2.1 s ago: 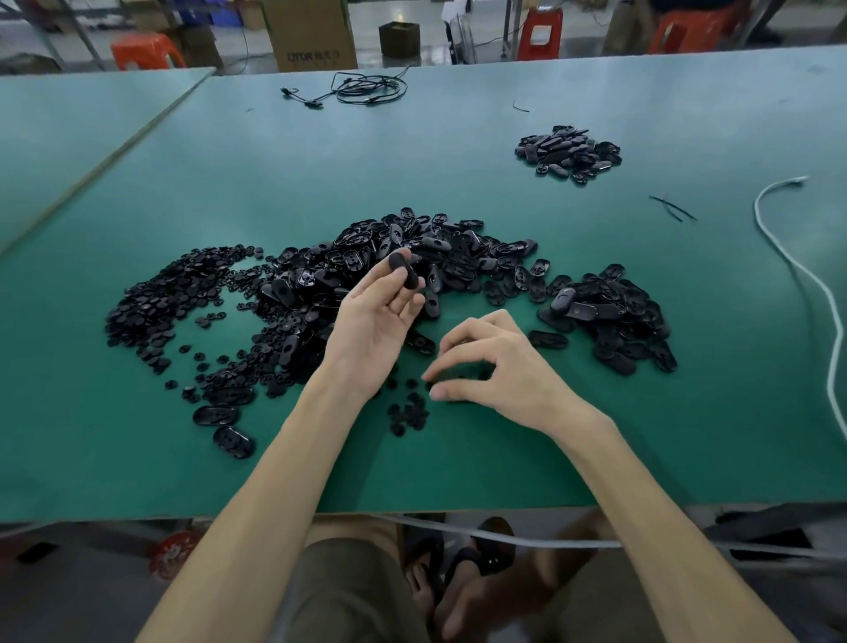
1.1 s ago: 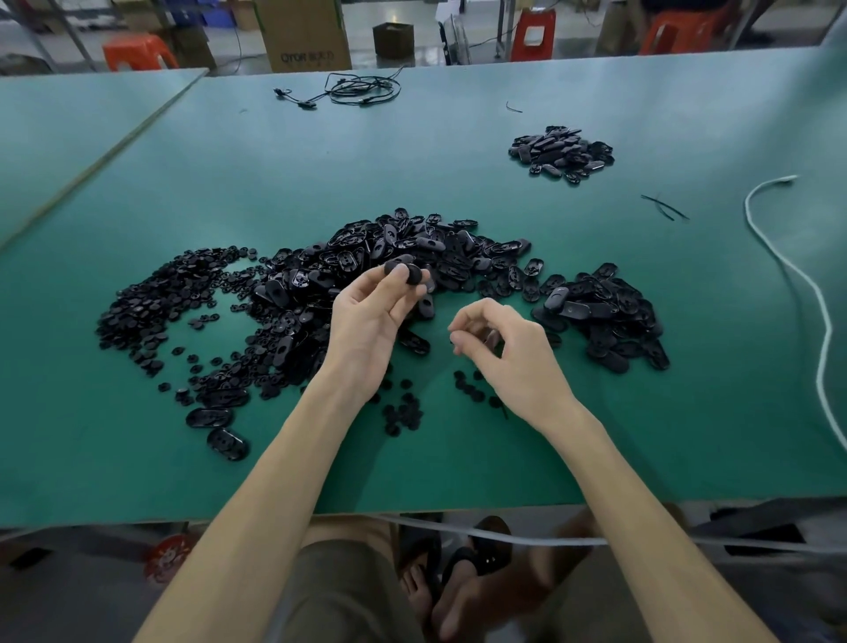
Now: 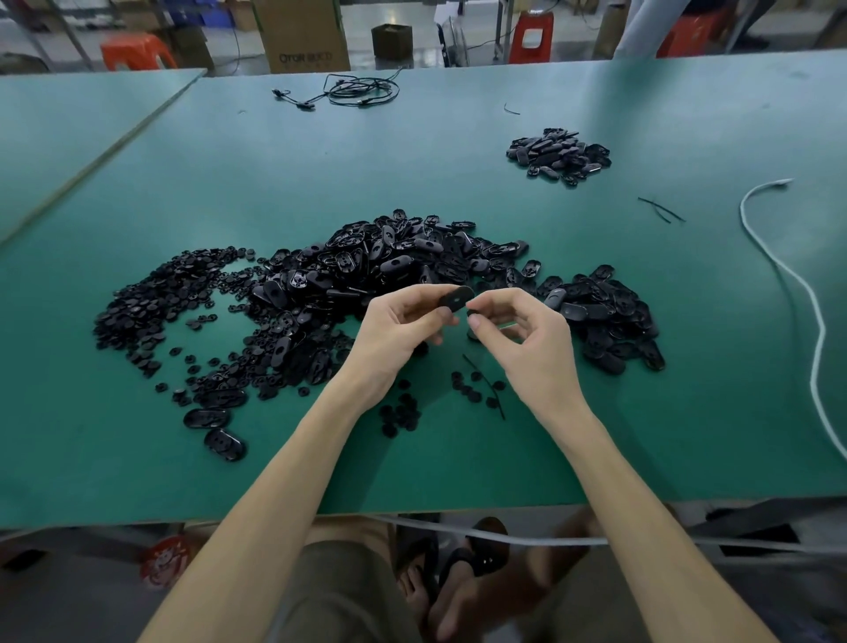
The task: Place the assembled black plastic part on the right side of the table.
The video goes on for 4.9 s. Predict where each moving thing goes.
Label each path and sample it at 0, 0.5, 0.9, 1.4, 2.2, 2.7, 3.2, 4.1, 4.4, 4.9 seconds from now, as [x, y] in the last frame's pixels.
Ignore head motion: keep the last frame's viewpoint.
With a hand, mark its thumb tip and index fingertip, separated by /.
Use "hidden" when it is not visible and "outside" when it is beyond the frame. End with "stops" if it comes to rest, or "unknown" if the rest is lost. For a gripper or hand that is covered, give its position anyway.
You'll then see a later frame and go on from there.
black oval plastic shell: [457, 298] [465, 303] [467, 305] [469, 305] [470, 311] [467, 306] [472, 297] [473, 307] [469, 309] [462, 321]
left hand: [448, 313]/[458, 292] [457, 315]/[461, 300] [458, 317]/[462, 302] [458, 319]/[462, 303] [464, 325]/[469, 312] [457, 314]/[464, 301] [454, 307]/[462, 295] [462, 314]/[471, 312] [464, 314]/[472, 315] [453, 324]/[459, 328]
right hand: [473, 321]/[471, 309] [477, 316]/[480, 306] [482, 313]/[481, 297] [484, 310]/[488, 302] [481, 315]/[481, 309] [479, 314]/[473, 296] [492, 305]/[484, 277] [484, 311]/[479, 294] [481, 316]/[478, 298] [470, 326]/[472, 313]

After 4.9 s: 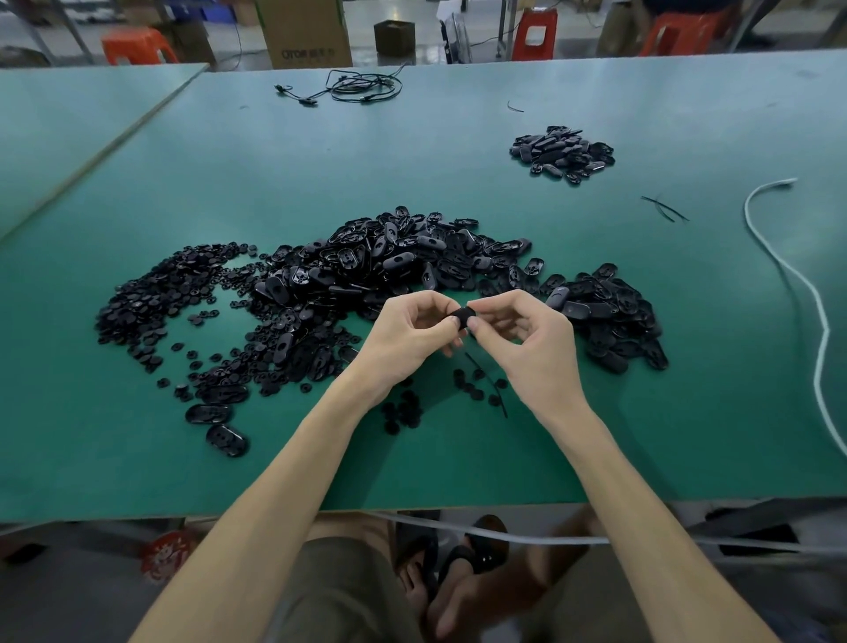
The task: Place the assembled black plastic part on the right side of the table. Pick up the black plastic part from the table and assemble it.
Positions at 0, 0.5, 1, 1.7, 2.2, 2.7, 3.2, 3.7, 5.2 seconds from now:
black oval plastic shell: [462, 318] [462, 317] [469, 315] [558, 283] [595, 294] [571, 308] stops
black oval plastic shell: hidden hidden hidden hidden hidden [403, 290] [399, 258] [413, 265] [445, 279]
left hand: [453, 322]/[459, 326] [451, 322]/[456, 326] [458, 315]/[464, 315] [409, 292]/[424, 265] [449, 315]/[437, 281] [413, 289]/[418, 280] [392, 271]/[395, 254] [414, 275]/[415, 261] [433, 277]/[453, 268]
right hand: [470, 324]/[472, 310] [473, 324]/[471, 306] [484, 316]/[471, 311] [557, 290]/[570, 264] [571, 313]/[604, 278] [576, 309]/[607, 276] [432, 360]/[428, 336] [417, 385]/[416, 361] [470, 322]/[461, 312]

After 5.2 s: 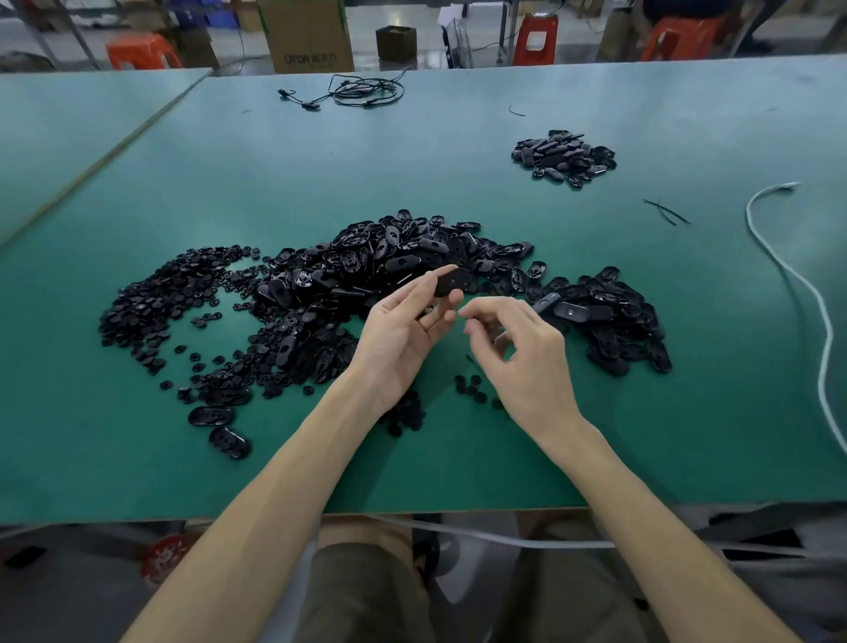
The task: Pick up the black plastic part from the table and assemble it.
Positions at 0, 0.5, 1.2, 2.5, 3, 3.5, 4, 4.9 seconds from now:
black oval plastic shell: [447, 282] [458, 286] [460, 296] [474, 311] [460, 301] [472, 309] [469, 316] [469, 321]
small round black button: [467, 326] [489, 301] [487, 304] hidden hidden hidden hidden hidden
left hand: [435, 280]/[455, 271] [453, 302]/[454, 276] [458, 311]/[460, 285] [471, 316]/[474, 297] [448, 311]/[457, 296] [458, 317]/[465, 304] [463, 322]/[470, 310] [463, 324]/[467, 313]
right hand: [473, 325]/[463, 315] [488, 309]/[492, 298] [484, 309]/[493, 306] [485, 314]/[487, 313] [478, 322]/[466, 285] [490, 311]/[484, 295] [480, 318]/[475, 305] [484, 323]/[470, 321]

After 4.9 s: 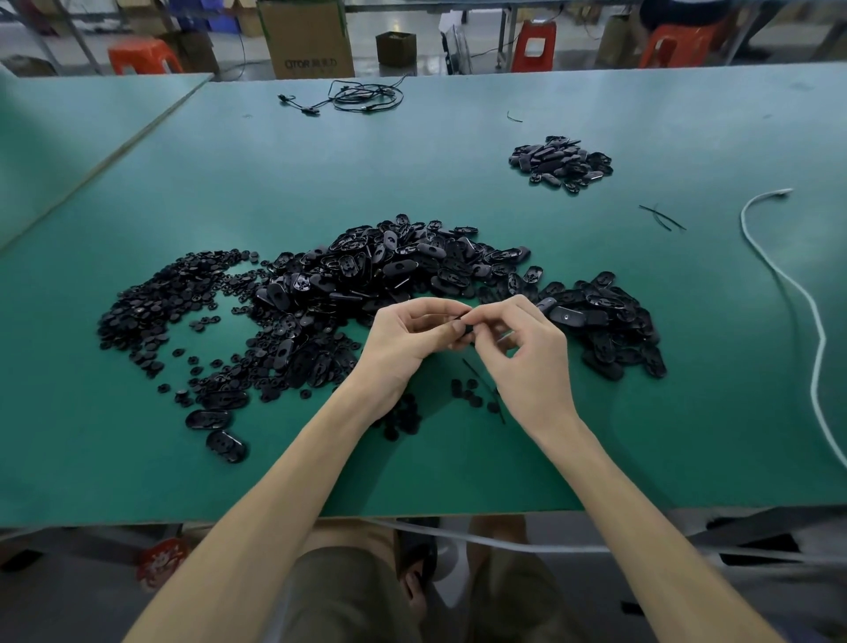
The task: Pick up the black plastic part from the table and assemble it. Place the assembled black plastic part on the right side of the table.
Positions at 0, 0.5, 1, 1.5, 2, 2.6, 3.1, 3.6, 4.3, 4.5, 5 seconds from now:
black oval plastic shell: [466, 325] [464, 326] [465, 327] [469, 316] [554, 300] [561, 315] stops
black oval plastic shell: hidden hidden hidden hidden hidden [432, 317] [415, 295] [419, 279] [451, 303] stops
small round black button: hidden hidden hidden hidden hidden hidden hidden [420, 378] [440, 344] [459, 330] [476, 319]
left hand: [460, 328]/[464, 317] [462, 327]/[465, 316] [463, 325]/[465, 315] [453, 311]/[462, 295] [394, 297]/[405, 274] [415, 317]/[433, 308] [398, 303]/[418, 288] [414, 285]/[421, 274] [443, 314]/[455, 296] stops
right hand: [481, 327]/[467, 325] [481, 328]/[466, 327] [482, 330]/[464, 329] [491, 316]/[476, 306] [543, 323]/[560, 286] [426, 371]/[427, 355] [412, 393]/[412, 382] [420, 379]/[421, 369] [448, 344]/[453, 345] [464, 339]/[460, 324] [477, 326]/[476, 315]

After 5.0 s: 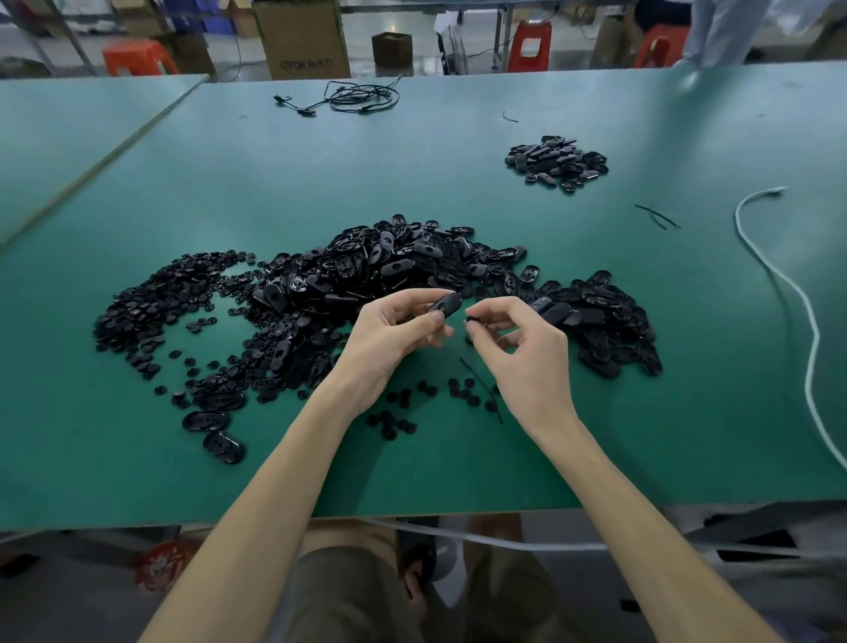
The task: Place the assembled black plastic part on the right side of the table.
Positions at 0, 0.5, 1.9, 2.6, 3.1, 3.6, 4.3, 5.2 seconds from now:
black oval plastic shell: [446, 305] [449, 310] [451, 315] [461, 322] [456, 318] [455, 314] [451, 327] [457, 327]
left hand: [442, 319]/[452, 299] [444, 324]/[457, 298] [447, 327]/[458, 297] [459, 337]/[462, 317] [449, 327]/[456, 309] [444, 321]/[452, 317] [444, 336]/[457, 325] [453, 332]/[462, 316]
right hand: [472, 327]/[470, 315] [472, 323]/[474, 312] [466, 326]/[467, 318] [470, 326]/[469, 321] [480, 322]/[459, 306] [477, 316]/[463, 296] [462, 335]/[455, 323] [472, 328]/[464, 321]

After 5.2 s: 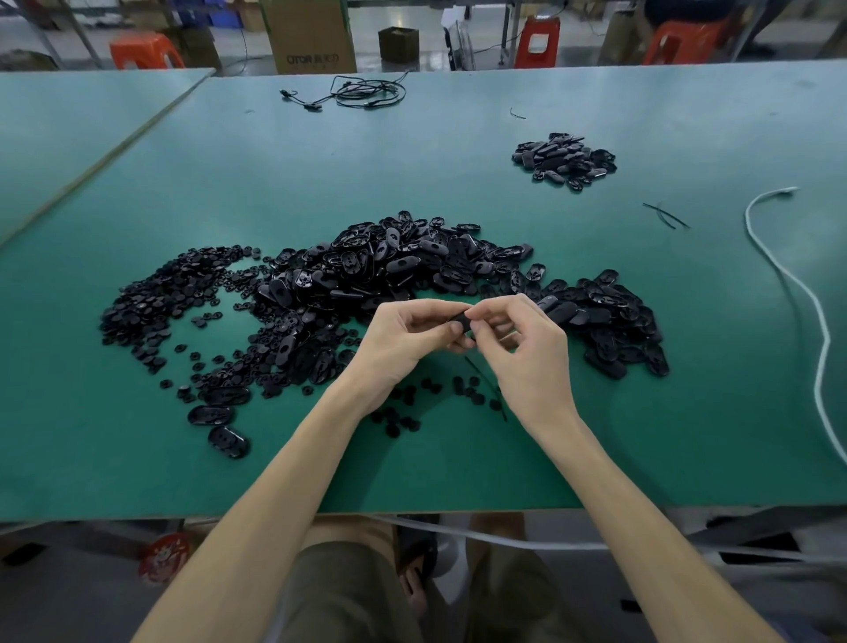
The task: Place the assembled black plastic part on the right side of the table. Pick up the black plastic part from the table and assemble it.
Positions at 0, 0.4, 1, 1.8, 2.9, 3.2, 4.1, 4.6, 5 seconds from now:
black oval plastic shell: [462, 323] [461, 325] [474, 315] [503, 306] [511, 315] [511, 315] hidden hidden hidden
black oval plastic shell: hidden hidden hidden [406, 313] [423, 282] [418, 288] [461, 312] stops
small round black button: hidden hidden hidden hidden [436, 350] [445, 345] [474, 315] hidden hidden
left hand: [458, 328]/[467, 313] [456, 331]/[467, 316] [439, 307]/[451, 285] [411, 313]/[418, 295] [420, 286]/[430, 272] [410, 283]/[434, 285] [451, 316]/[460, 299] [459, 318]/[464, 303] [461, 321]/[466, 308]
right hand: [478, 324]/[470, 317] [477, 325]/[468, 317] [496, 312]/[486, 303] [498, 313]/[497, 293] [440, 353]/[442, 353] [446, 348]/[442, 342] [478, 320]/[476, 310] stops

